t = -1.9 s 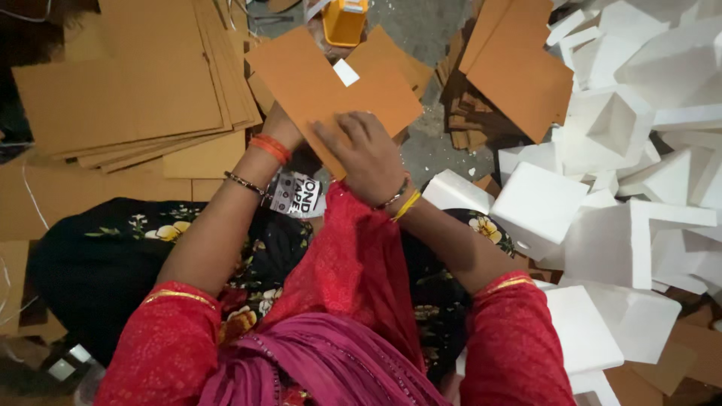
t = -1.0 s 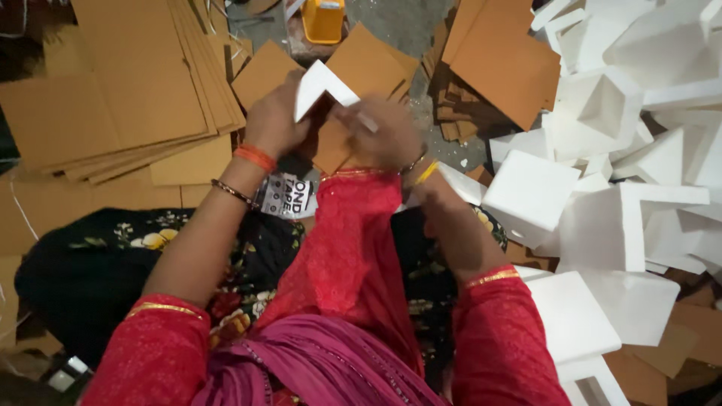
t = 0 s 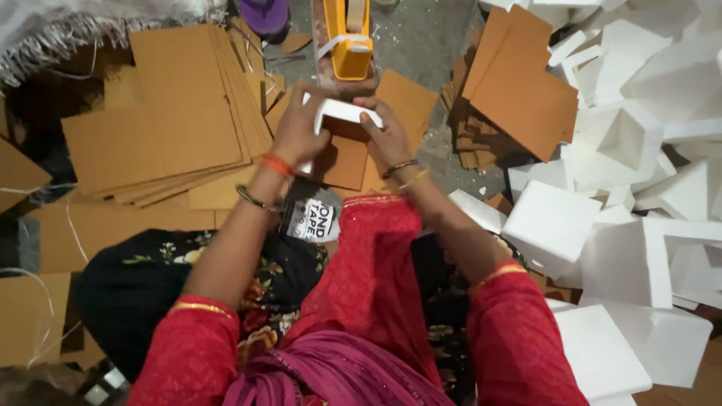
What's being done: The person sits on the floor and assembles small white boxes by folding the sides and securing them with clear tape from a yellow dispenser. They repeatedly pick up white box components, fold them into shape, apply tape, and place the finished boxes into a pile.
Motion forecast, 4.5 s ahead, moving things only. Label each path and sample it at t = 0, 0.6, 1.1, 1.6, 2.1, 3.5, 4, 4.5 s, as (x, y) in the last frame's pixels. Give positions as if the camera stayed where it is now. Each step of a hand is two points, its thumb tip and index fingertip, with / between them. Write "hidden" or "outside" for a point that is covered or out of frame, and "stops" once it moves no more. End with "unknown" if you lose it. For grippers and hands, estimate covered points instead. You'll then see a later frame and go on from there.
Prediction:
white foam corner piece: (342, 111) (330, 94) (335, 95) (354, 136) (337, 80) (346, 107) (352, 122) (312, 73)
orange-brown cardboard liner: (342, 156) (338, 141) (341, 141) (355, 162) (331, 120) (341, 152) (344, 161) (316, 114)
tan L-shaped cardboard sheet: (344, 97) hidden hidden (352, 119) hidden hidden hidden (308, 52)
left hand: (323, 129)/(331, 90) (316, 111)/(317, 81) (314, 113)/(323, 79) (331, 139)/(349, 118) (277, 101)/(285, 91) (331, 123)/(336, 95) (327, 132)/(344, 115) (277, 96)/(271, 77)
right hand: (363, 114)/(358, 102) (367, 54)/(364, 78) (347, 108)/(353, 72) (371, 121)/(365, 112) (373, 120)/(383, 104) (359, 131)/(368, 96) (356, 109)/(351, 110) (361, 118)/(364, 97)

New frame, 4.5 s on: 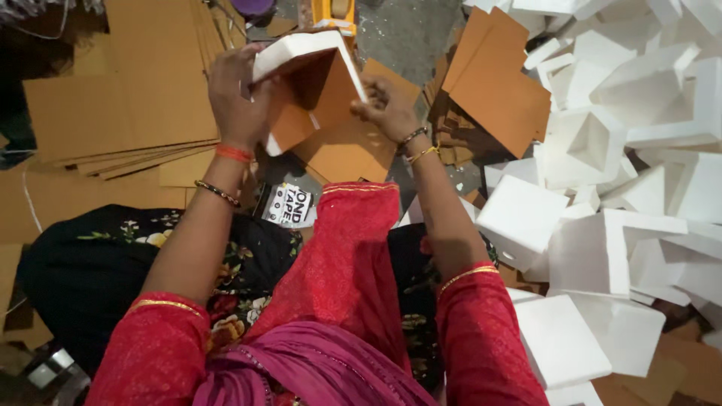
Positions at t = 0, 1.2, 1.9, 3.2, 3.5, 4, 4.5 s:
white foam corner piece: (307, 54) (339, 92) (345, 109) (344, 158) (343, 155) (348, 164) (389, 101)
orange-brown cardboard liner: (310, 99) (325, 151) (329, 151) hidden hidden hidden hidden
tan L-shaped cardboard sheet: (302, 30) hidden hidden (347, 115) (348, 108) (352, 120) (382, 167)
left hand: (269, 78)/(263, 57) (329, 95)/(330, 74) (330, 114)/(345, 88) (330, 98)/(320, 67) (343, 98)/(326, 70) (354, 119)/(325, 73) (368, 178)/(405, 128)
right hand: (357, 105)/(361, 83) (335, 118)/(357, 123) (351, 93)/(347, 95) (359, 29)/(359, 37) (350, 98)/(386, 75) (339, 53)/(357, 62) (406, 121)/(421, 71)

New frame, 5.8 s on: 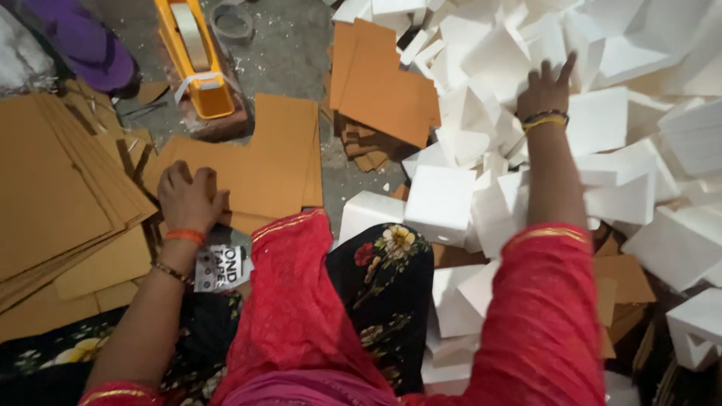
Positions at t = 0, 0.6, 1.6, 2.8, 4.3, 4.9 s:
white foam corner piece: hidden (270, 155) (237, 176) (228, 145) (222, 174) (217, 161)
orange-brown cardboard liner: (386, 88) (386, 88) (385, 86) (215, 171) (242, 210) (234, 198)
tan L-shaped cardboard sheet: (259, 169) (259, 169) (259, 169) (259, 169) (263, 136) hidden
left hand: (225, 192)/(209, 171) (214, 192)/(181, 162) (202, 187)/(196, 147) (206, 189)/(207, 173) (201, 195)/(182, 163) (191, 183)/(195, 142)
right hand: (523, 94)/(528, 92) (287, 135)/(293, 110) (329, 123)/(355, 65) (255, 217)/(218, 197) (297, 147)/(308, 128) (249, 164)/(245, 148)

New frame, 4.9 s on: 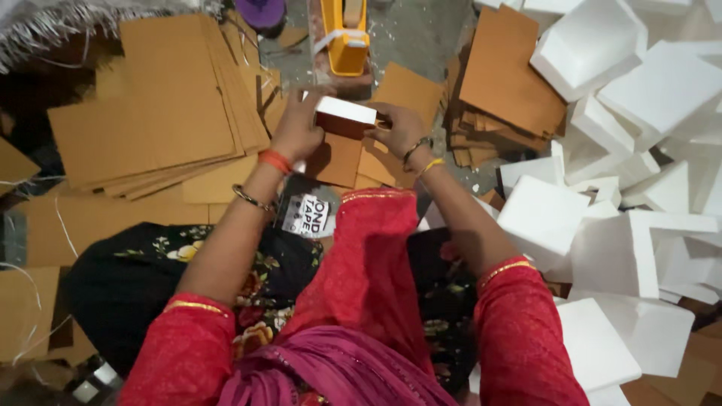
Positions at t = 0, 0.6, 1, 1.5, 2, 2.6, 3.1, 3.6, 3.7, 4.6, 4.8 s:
white foam corner piece: (342, 112) (333, 96) (333, 93) (333, 94) (357, 143) (348, 101) (347, 98) (346, 98) (343, 97) (357, 155) (338, 100)
orange-brown cardboard liner: (336, 152) (334, 141) (336, 143) (335, 143) (349, 168) (339, 153) (335, 143) (337, 148) (333, 147) (350, 178) (339, 133)
tan L-shaped cardboard sheet: hidden hidden hidden hidden (364, 119) hidden hidden hidden hidden (344, 124) (312, 92)
left hand: (315, 126)/(331, 89) (310, 118)/(314, 80) (313, 117)/(313, 78) (309, 118)/(317, 81) (329, 148)/(350, 126) (341, 110)/(339, 85) (330, 107)/(336, 91) (334, 110)/(339, 86) (330, 111)/(338, 89) (337, 154)/(354, 147) (309, 122)/(312, 104)
right hand: (368, 123)/(368, 107) (370, 76)/(374, 90) (356, 107)/(364, 128) (350, 58)/(351, 66) (394, 112)/(386, 109) (355, 116)/(362, 96) (350, 46)/(346, 65) (338, 120)/(353, 109) (347, 82)/(342, 77) (374, 119)/(372, 117) (363, 118)/(362, 103)

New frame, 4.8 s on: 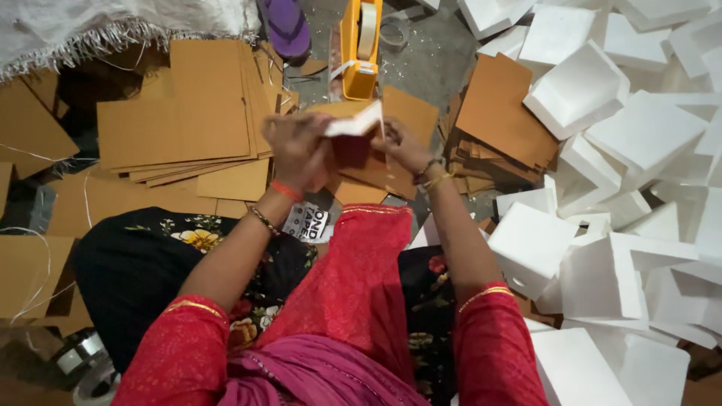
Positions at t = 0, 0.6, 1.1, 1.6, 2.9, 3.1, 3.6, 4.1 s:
white foam corner piece: (355, 122) (357, 115) (358, 115) (365, 117) (342, 132) (321, 118) (328, 123) (326, 128)
orange-brown cardboard liner: (353, 152) (345, 161) (345, 161) (350, 166) (323, 144) hidden hidden hidden
tan L-shaped cardboard sheet: (333, 111) hidden hidden hidden (368, 155) (353, 145) (346, 146) (354, 154)
left hand: (326, 138)/(331, 121) (344, 124)/(351, 102) (350, 117)/(354, 107) (352, 118)/(356, 109) (324, 123)/(294, 91) (340, 131)/(322, 92) (334, 124)/(332, 107) (352, 143)/(330, 110)
right hand: (378, 141)/(378, 128) (371, 104)/(368, 91) (378, 119)/(373, 131) (359, 145)/(373, 113) (390, 140)/(389, 114) (385, 112)/(384, 105) (362, 111)/(362, 112) (355, 78)/(360, 88)

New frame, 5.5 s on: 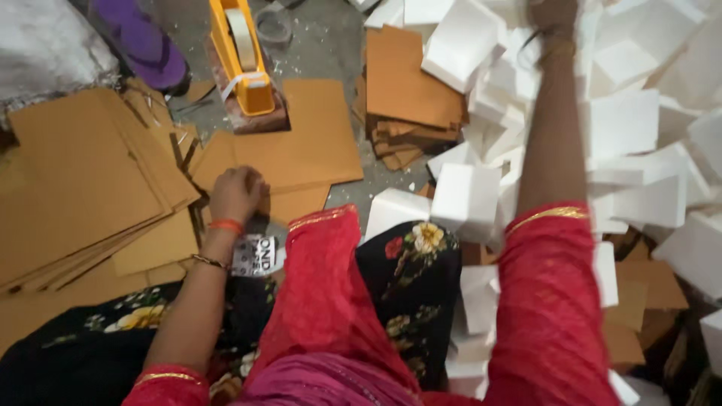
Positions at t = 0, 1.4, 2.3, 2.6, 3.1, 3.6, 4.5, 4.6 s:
white foam corner piece: hidden (322, 159) (288, 166) (279, 147) (291, 150) (288, 175) (260, 143) (256, 139)
orange-brown cardboard liner: (406, 81) (406, 81) (418, 77) (283, 186) (289, 175) (291, 202) (271, 183) (270, 180)
left hand: (264, 181)/(256, 174) (253, 179)/(239, 160) (259, 167)/(258, 135) (270, 164)/(257, 135) (276, 153)/(261, 142) (266, 191)/(258, 154) (236, 162)/(241, 130) (235, 163)/(240, 130)
right hand: (508, 13)/outside (348, 148)/(346, 125) (396, 107)/(395, 78) (315, 219)/(292, 199) (291, 239)/(289, 198) (336, 141)/(336, 114) (285, 131)/(284, 122) (283, 76)/(286, 69)

